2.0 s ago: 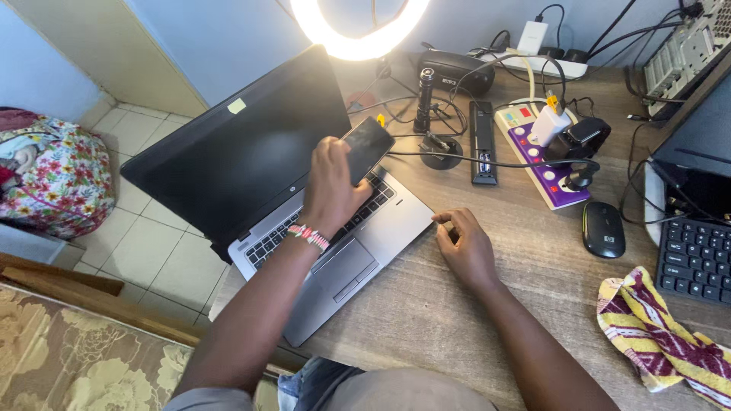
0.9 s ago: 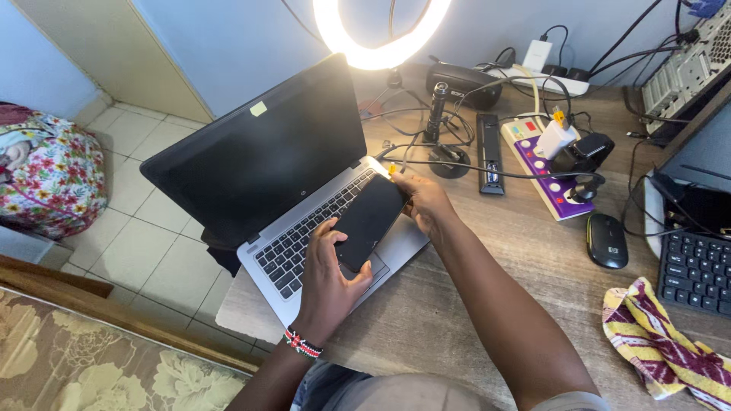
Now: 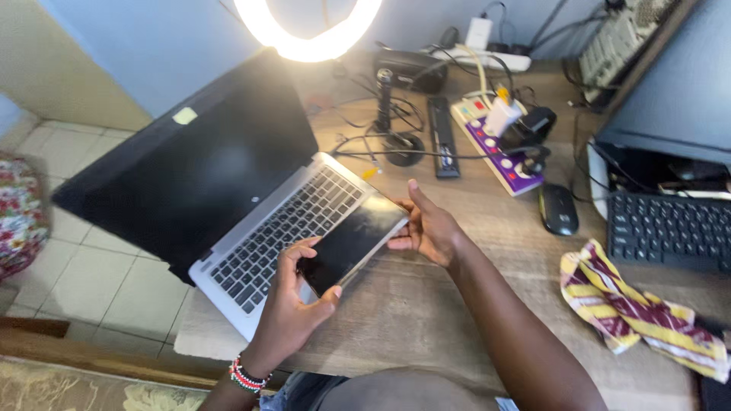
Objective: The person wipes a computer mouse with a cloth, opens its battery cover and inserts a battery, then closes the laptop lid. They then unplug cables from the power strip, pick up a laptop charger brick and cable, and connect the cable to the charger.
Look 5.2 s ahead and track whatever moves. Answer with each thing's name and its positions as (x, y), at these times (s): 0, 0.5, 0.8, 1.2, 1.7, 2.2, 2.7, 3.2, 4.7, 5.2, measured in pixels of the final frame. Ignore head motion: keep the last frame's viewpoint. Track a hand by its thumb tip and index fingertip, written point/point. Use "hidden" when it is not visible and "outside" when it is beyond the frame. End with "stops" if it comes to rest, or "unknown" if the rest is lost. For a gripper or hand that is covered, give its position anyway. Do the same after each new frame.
black smartphone: (352, 242) (488, 270) (526, 278) (579, 302) outside outside outside outside stops
black USB cable with yellow connectors: (368, 137) (368, 137) (368, 137) (368, 137) (368, 137) (368, 137) (368, 137) (368, 137) (382, 143) (367, 96)
yellow and maroon striped cloth: (634, 311) (634, 311) (634, 311) (634, 311) (647, 308) (597, 296) (645, 339) (691, 360) (704, 346) (704, 346)
left hand: (338, 293)/(315, 252) (440, 283)/(448, 215) (483, 255)/(488, 230) (535, 279)/(541, 254) (626, 332)/(658, 278) (556, 291)/(584, 280) (592, 334)/(630, 323) (600, 321)/(634, 294) (385, 134)/(382, 136) (367, 90)/(369, 87)
right hand: (414, 181)/(380, 205) (550, 256)/(500, 253) (566, 288)/(537, 275) (548, 341)/(606, 298) outside (713, 393)/outside (727, 387)/outside (615, 352)/(645, 315) (421, 217)/(414, 215) (419, 220)/(411, 218)

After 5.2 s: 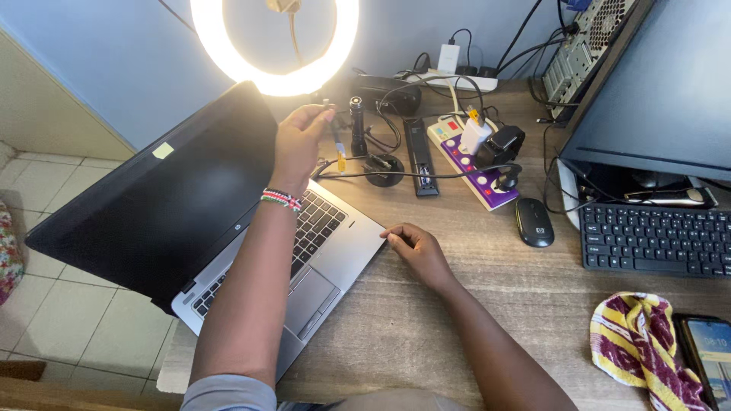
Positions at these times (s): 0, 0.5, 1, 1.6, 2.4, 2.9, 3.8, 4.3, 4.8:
black USB cable with yellow connectors: (331, 119) (335, 172) (324, 166) (341, 158) (380, 113) (382, 111) (354, 137) (370, 109) (346, 148)
left hand: (330, 113)/(332, 110) (334, 161)/(337, 159) (320, 178)/(328, 174) (322, 171)/(329, 161) (443, 288)/(438, 278) (434, 260)/(431, 254) (326, 162)/(329, 155) (332, 173)/(335, 168) (345, 168)/(341, 158)
right hand: (389, 237)/(382, 236) (392, 237)/(385, 235) (393, 237)/(385, 237) (489, 140)/(498, 123) (485, 119)/(492, 115) (467, 78)/(475, 77) (425, 129)/(428, 140) (426, 104)/(429, 103) (405, 119)/(413, 116)

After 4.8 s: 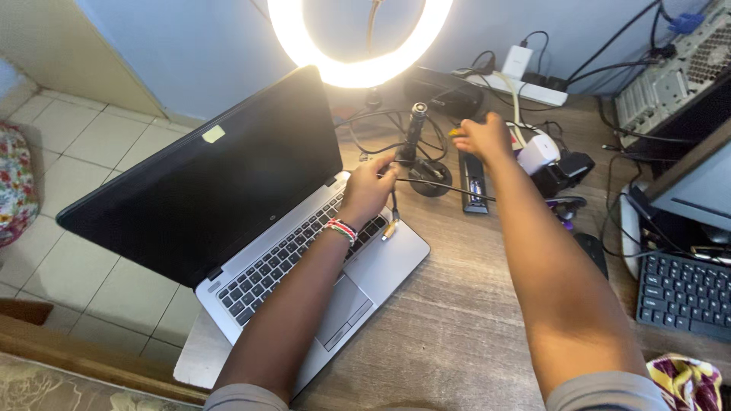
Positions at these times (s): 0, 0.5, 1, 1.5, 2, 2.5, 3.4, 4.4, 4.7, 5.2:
black USB cable with yellow connectors: (400, 146) (399, 154) (408, 135) (411, 136) (403, 133) (423, 115) (672, 232) (491, 367) (468, 352) (459, 360)
black cylindrical hair trimmer: (413, 132) (413, 132) (413, 132) (413, 132) (413, 132) (413, 132) (413, 132) (413, 132) (413, 132) (395, 163)
left hand: (397, 169)/(392, 157) (371, 150)/(370, 155) (397, 181)/(396, 170) (381, 141)/(380, 143) (374, 114)/(384, 108) (374, 162)/(385, 156) (365, 166)/(373, 149) (469, 271)/(493, 273) (436, 238)/(448, 235) (381, 180)/(374, 165)
right hand: (464, 123)/(472, 119) (474, 122)/(495, 95) (414, 130)/(407, 131) (411, 111)/(401, 97) (422, 189)/(420, 174) (430, 146)/(406, 152) outside/(686, 217) (572, 245)/(515, 239) (541, 236)/(512, 231) (527, 240)/(498, 235)

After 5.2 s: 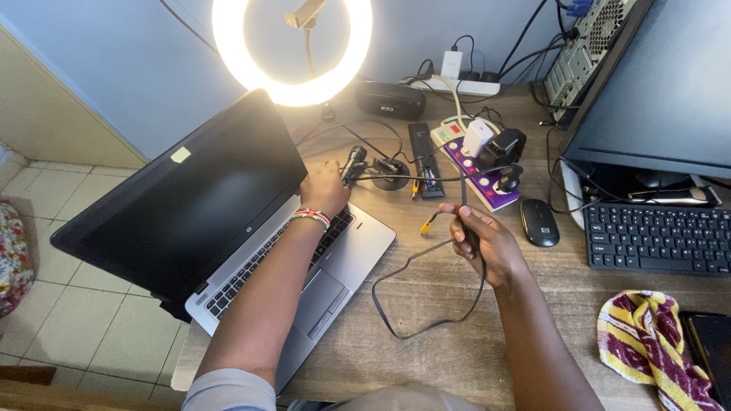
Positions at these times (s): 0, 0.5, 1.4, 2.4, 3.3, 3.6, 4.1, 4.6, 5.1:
black USB cable with yellow connectors: (428, 326) (422, 340) (425, 314) (436, 276) (486, 289) (498, 328) (545, 374) (537, 372) (532, 374)
black cylindrical hair trimmer: (352, 168) (355, 134) (407, 102) (403, 117) stops
left hand: (343, 186)/(334, 174) (358, 142)/(350, 127) (415, 95)/(400, 94) (441, 164)/(441, 161) (404, 211)/(437, 212) (404, 223)/(418, 228) (427, 305)/(437, 302) (417, 309)/(425, 309) (415, 313)/(418, 307)
right hand: (466, 208)/(443, 209) (468, 215)/(443, 209) (483, 216)/(461, 200) (482, 168)/(464, 155) (504, 265)/(476, 250) (474, 345)/(450, 330) (467, 281)/(436, 286) (439, 300)/(434, 291) (445, 297)/(437, 288)

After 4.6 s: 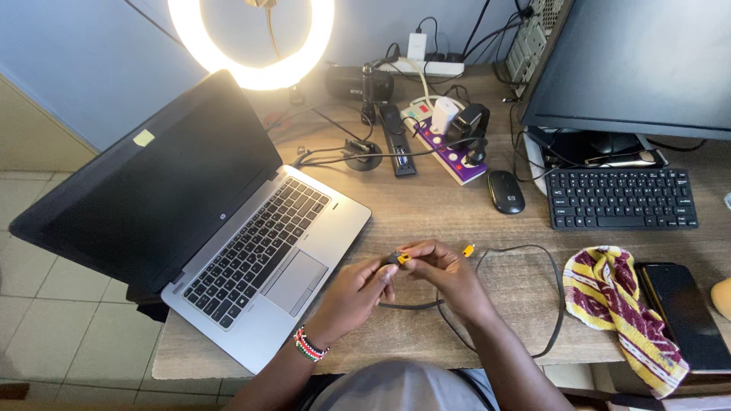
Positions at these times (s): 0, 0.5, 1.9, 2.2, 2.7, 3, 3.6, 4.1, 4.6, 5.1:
black USB cable with yellow connectors: (503, 314) (498, 315) (501, 307) (502, 299) (499, 286) (495, 283) (497, 270) (439, 264) (475, 215) (445, 246)
left hand: (392, 271)/(401, 272) (391, 275)/(394, 270) (398, 262)/(410, 259) (399, 259)/(408, 261) (399, 253)/(409, 254) (394, 251)/(407, 252) (399, 257)/(418, 252) (343, 212)/(365, 228) (337, 212)/(373, 235) (455, 270)/(437, 188)
right hand: (413, 262)/(408, 255) (418, 258)/(411, 252) (432, 269)/(424, 279) (415, 284)/(408, 281) (419, 277)/(420, 284) (420, 274)/(421, 281) (409, 271)/(410, 277) (399, 305)/(397, 290) (471, 232)/(464, 230) (466, 196)/(453, 205)

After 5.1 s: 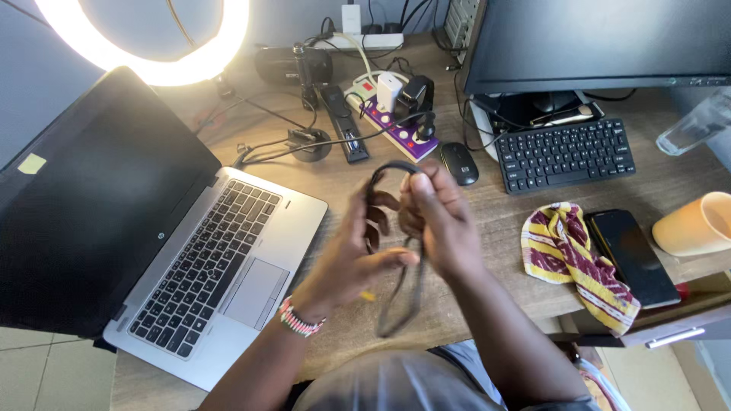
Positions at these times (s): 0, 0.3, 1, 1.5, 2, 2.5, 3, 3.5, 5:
black USB cable with yellow connectors: (402, 234) (393, 223) (435, 229) (418, 200) (529, 173) (423, 205) (445, 216) (445, 201) (435, 224)
left hand: (414, 262)/(387, 170) (415, 249)/(413, 218) (426, 261)/(432, 258) (423, 222)/(425, 241) (458, 235)/(458, 224) (426, 157)/(419, 169) (451, 173)/(435, 153) (437, 198)/(426, 171) (401, 167)/(395, 128)
right hand: (419, 176)/(406, 188) (429, 164)/(417, 173) (507, 141)/(491, 184) (417, 198)/(403, 190) (517, 173)/(501, 191) (433, 236)/(430, 212) (440, 247)/(445, 217) (431, 246)/(464, 201) (384, 85)/(393, 64)

